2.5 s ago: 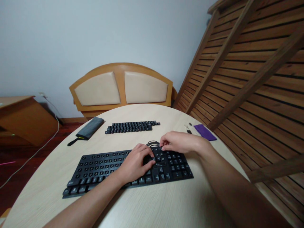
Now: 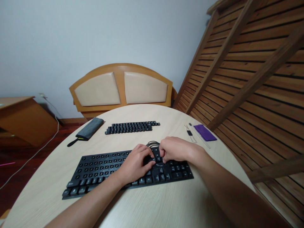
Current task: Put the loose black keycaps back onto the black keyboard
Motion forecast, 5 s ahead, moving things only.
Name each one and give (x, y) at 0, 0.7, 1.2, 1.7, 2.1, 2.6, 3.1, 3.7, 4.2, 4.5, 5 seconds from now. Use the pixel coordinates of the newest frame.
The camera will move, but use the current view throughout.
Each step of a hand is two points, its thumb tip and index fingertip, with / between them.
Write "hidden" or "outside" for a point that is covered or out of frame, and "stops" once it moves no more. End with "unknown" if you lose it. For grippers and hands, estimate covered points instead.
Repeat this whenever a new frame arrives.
black keycap: (158, 124) (158, 124) (159, 125) (163, 132) (162, 143) (161, 151) stops
right hand: (166, 161)/(163, 160) (163, 130)/(162, 125) (161, 129)/(159, 124) (164, 133)/(163, 133) (164, 144)/(162, 145) (163, 153)/(162, 153) (163, 155)/(162, 153) (164, 153)/(162, 153) (164, 153)/(163, 155) (164, 154)/(162, 155) (163, 149)/(162, 150)

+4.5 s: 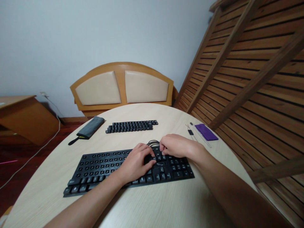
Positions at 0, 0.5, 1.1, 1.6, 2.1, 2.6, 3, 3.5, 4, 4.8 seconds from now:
black keycap: (156, 124) (156, 124) (156, 124) (159, 126) (160, 135) (158, 149) (157, 151) stops
left hand: (155, 161)/(154, 158) (155, 161)/(155, 159) (155, 161)/(154, 158) (155, 161)/(154, 158) (155, 161)/(155, 158) (155, 161)/(155, 159) (155, 161)/(155, 159) (155, 161)/(155, 159) (155, 160)/(155, 158) (155, 160)/(158, 152)
right hand: (165, 153)/(162, 154) (163, 149)/(162, 150) (160, 130)/(158, 123) (160, 128)/(158, 125) (161, 136)/(160, 137) (161, 150)/(159, 151) (160, 151)/(158, 152) (160, 153)/(158, 152) (159, 155)/(158, 153) (161, 154)/(160, 154)

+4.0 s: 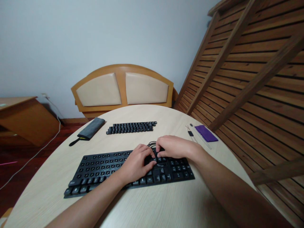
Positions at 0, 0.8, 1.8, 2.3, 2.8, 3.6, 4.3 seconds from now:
black keycap: (154, 125) (154, 125) (154, 125) (154, 125) (155, 125) (154, 137) (154, 152)
left hand: (155, 161)/(156, 159) (155, 160)/(159, 153) (156, 161)/(158, 156) (157, 153)/(156, 153) (154, 127)/(154, 124) (157, 130)/(157, 130) (155, 153)/(156, 152)
right hand: (159, 155)/(158, 153) (161, 155)/(160, 155) (162, 153)/(160, 154) (170, 147)/(167, 147) stops

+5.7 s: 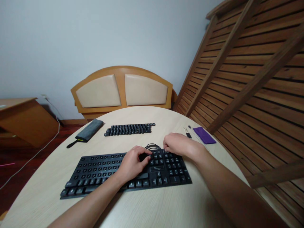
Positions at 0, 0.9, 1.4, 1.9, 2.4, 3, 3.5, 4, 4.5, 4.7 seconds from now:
black keycap: (154, 124) (154, 124) (154, 124) (154, 124) (154, 124) (154, 124) (154, 124) (154, 124) (160, 137) (159, 147)
right hand: (169, 149)/(167, 150) (168, 149)/(167, 150) (168, 149)/(167, 151) (169, 148)/(167, 150) (169, 148)/(167, 150) (169, 148)/(167, 151) (161, 137)/(160, 135) (156, 126)/(155, 123) (162, 139)/(160, 138) (162, 149)/(160, 149)

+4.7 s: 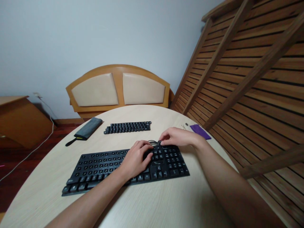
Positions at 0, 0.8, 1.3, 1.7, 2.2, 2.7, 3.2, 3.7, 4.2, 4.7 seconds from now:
black keycap: (150, 122) (150, 122) (150, 122) (150, 122) (150, 122) (150, 122) (150, 122) (150, 122) (154, 123) (156, 143)
right hand: (162, 145)/(160, 145) (162, 148)/(159, 147) (161, 146)/(159, 147) (160, 146)/(159, 146) (160, 146)/(159, 146) (160, 147)/(159, 147) (158, 140)/(156, 141) (154, 124)/(151, 119) (155, 124)/(155, 124) (159, 143)/(156, 141)

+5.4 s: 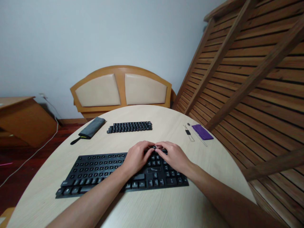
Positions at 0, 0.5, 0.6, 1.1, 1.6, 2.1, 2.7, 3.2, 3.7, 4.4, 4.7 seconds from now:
left hand: (153, 149)/(155, 146) (153, 149)/(154, 149) (153, 149)/(153, 149) (153, 150)/(154, 149) (153, 150)/(154, 149) (152, 153)/(155, 151) (152, 152)/(154, 152) (152, 152)/(155, 151) (152, 153)/(157, 151) (152, 152)/(155, 153) (152, 154)/(153, 153)
right hand: (157, 149)/(154, 145) (160, 154)/(155, 151) (160, 154)/(155, 151) (160, 154)/(156, 153) (160, 154)/(157, 153) (160, 154)/(156, 153) (160, 154)/(155, 154) (161, 155)/(154, 153) (160, 155)/(153, 155) stops

